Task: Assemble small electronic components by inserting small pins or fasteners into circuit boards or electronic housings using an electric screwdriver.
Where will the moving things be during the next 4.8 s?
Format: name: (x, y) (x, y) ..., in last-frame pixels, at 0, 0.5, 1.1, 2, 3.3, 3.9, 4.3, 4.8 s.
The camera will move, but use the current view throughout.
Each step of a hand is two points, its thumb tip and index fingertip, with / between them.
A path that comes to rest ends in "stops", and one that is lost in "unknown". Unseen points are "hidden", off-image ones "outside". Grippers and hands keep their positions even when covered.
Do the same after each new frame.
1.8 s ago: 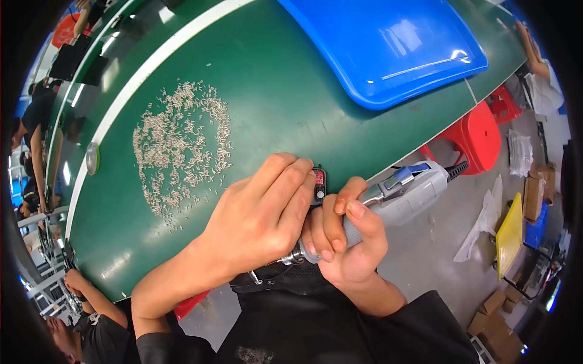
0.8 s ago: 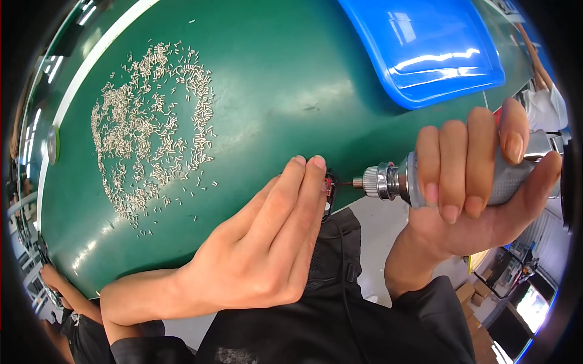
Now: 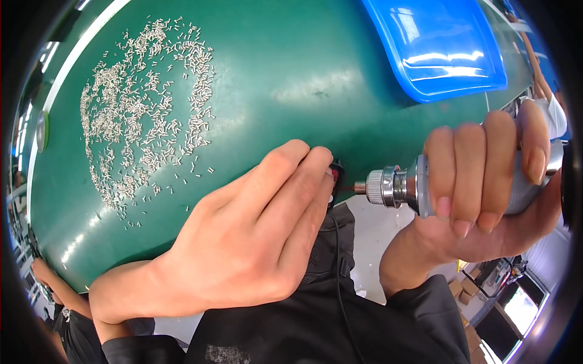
grey electric screwdriver: (483, 182) (480, 175) (475, 167) (472, 159) (470, 151) (472, 153) (464, 175) (532, 185)
small black and red electronic module: (334, 179) (331, 179) (339, 180) hidden (354, 172) (356, 171) (352, 166) (341, 155)
right hand: (561, 186)/(532, 168) (561, 171)/(532, 161) (555, 158)/(527, 138) (549, 147)/(523, 129) (538, 130)/(516, 119) (548, 151)/(522, 126) (547, 183)/(524, 168) (557, 196)/(516, 186)

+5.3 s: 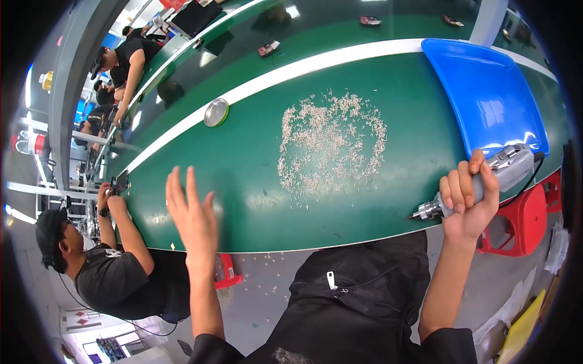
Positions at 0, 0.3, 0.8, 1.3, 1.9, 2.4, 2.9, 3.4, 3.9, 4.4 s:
grey electric screwdriver: (478, 184) (477, 188) (480, 189) (485, 206) (478, 253) (478, 255) (485, 215) (472, 205) (481, 227) (460, 241)
small black and red electronic module: (217, 198) (155, 194) stops
small black and red electronic module: (268, 48) (268, 48) (268, 48) (268, 48) (268, 48) (268, 48) (268, 48) (223, 75) (413, 176) (436, 207)
left hand: (207, 192)/(201, 171) (271, 145)/(271, 133) (260, 136)/(257, 137) (338, 220)/(339, 218) (379, 253)/(379, 262) (392, 254)/(385, 260) (294, 168)/(290, 165) (227, 77)/(216, 73) (375, 184)/(406, 158) (403, 208)/(421, 194)
right hand: (488, 164)/(478, 172) (487, 167)/(477, 176) (486, 171)/(478, 178) (499, 186)/(489, 190) (521, 235)/(506, 239) (519, 240)/(505, 243) (511, 198)/(502, 201) (486, 188)/(477, 193) (490, 213)/(480, 218) (458, 226)/(449, 233)

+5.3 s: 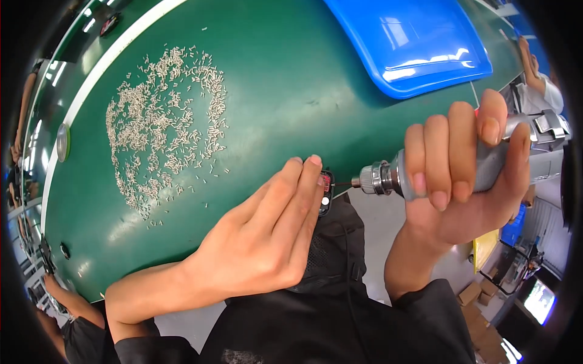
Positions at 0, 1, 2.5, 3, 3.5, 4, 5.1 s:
grey electric screwdriver: (460, 166) (469, 181) hidden (403, 149) (404, 149) (404, 148) (421, 267)
small black and red electronic module: (324, 191) (315, 186) (56, 234) stops
left hand: (285, 211)/(304, 179) (283, 218)/(297, 192) (108, 139)/(106, 137) (103, 142)/(105, 131) (113, 148)/(114, 141) (109, 145)/(107, 137) (264, 279)/(275, 275)
right hand: (529, 134)/(495, 145) (509, 167)/(465, 172) unknown

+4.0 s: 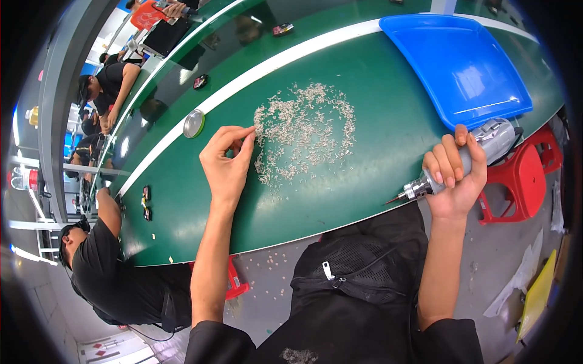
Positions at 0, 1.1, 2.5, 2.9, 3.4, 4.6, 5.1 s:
grey electric screwdriver: (460, 161) (470, 224) (454, 164) (459, 173) (460, 204) (495, 166) (477, 149)
small black and red electronic module: (200, 81) (200, 81) (187, 99) (377, 149) (409, 171) (412, 193) (415, 193)
left hand: (251, 136)/(252, 130) (368, 236)/(373, 241) (190, 101)/(183, 94) (358, 168)/(374, 134) (391, 177)/(405, 162) (383, 209)/(402, 181) (387, 209)/(402, 183)
right hand: (472, 135)/(464, 142) (516, 198)/(499, 206) (464, 146)/(456, 152) (468, 157)/(459, 165) (464, 192)/(454, 201) (537, 139)/(510, 146) (510, 110)/(488, 127)

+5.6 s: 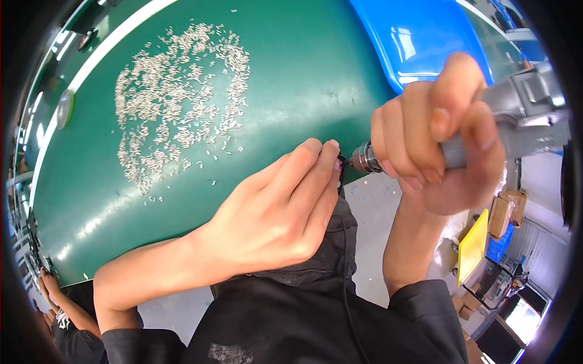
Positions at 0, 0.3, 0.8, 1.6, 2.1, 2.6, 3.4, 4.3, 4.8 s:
grey electric screwdriver: (460, 136) (461, 172) (411, 141) (417, 152) (419, 152) (420, 154) (436, 226) (406, 146) (409, 155)
small black and red electronic module: (340, 167) (306, 180) (59, 226) stops
small black and red electronic module: (87, 39) (87, 39) (87, 39) (87, 39) (87, 39) (87, 39) (87, 39) (87, 39) (80, 71)
left hand: (306, 198)/(327, 164) (265, 220)/(280, 189) (110, 171)/(101, 151) (125, 172)/(123, 176) (234, 211)/(232, 218) (252, 209)/(248, 215) (286, 230)/(287, 233) (55, 109)/(41, 110) (79, 81)/(77, 60)
right hand: (504, 119)/(453, 125) (523, 154)/(506, 145) (437, 111)/(426, 122) (435, 122)/(421, 133) (444, 118)/(432, 130) (448, 122)/(437, 134) (494, 197)/(476, 212) (429, 119)/(419, 128) (430, 129)/(418, 138)

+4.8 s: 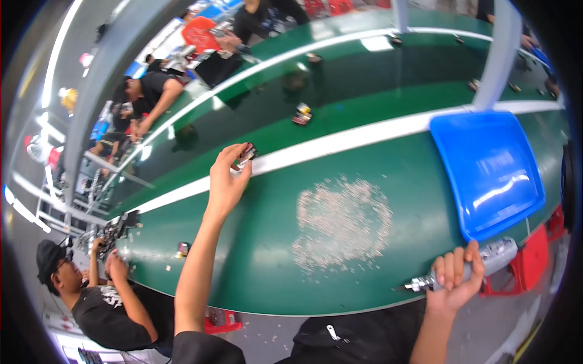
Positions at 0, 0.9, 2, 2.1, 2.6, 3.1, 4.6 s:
grey electric screwdriver: (465, 268) (446, 298) (470, 269) (469, 271) (462, 270) (486, 262) (480, 258)
small black and red electronic module: (245, 156) (426, 279) (413, 280) (413, 280) (410, 284) (230, 265) (194, 237)
left hand: (248, 166)/(247, 147) (393, 284)/(409, 270) (390, 290)/(398, 282) (391, 291)/(398, 283) (384, 295)/(403, 279) (237, 271)/(230, 249) (359, 284)/(359, 280)
right hand: (479, 251)/(471, 257) (442, 285)/(432, 293) (507, 242)/(485, 254) (505, 245)/(484, 258) (477, 257)/(463, 266) (505, 244)/(492, 248) (496, 244)/(487, 253)

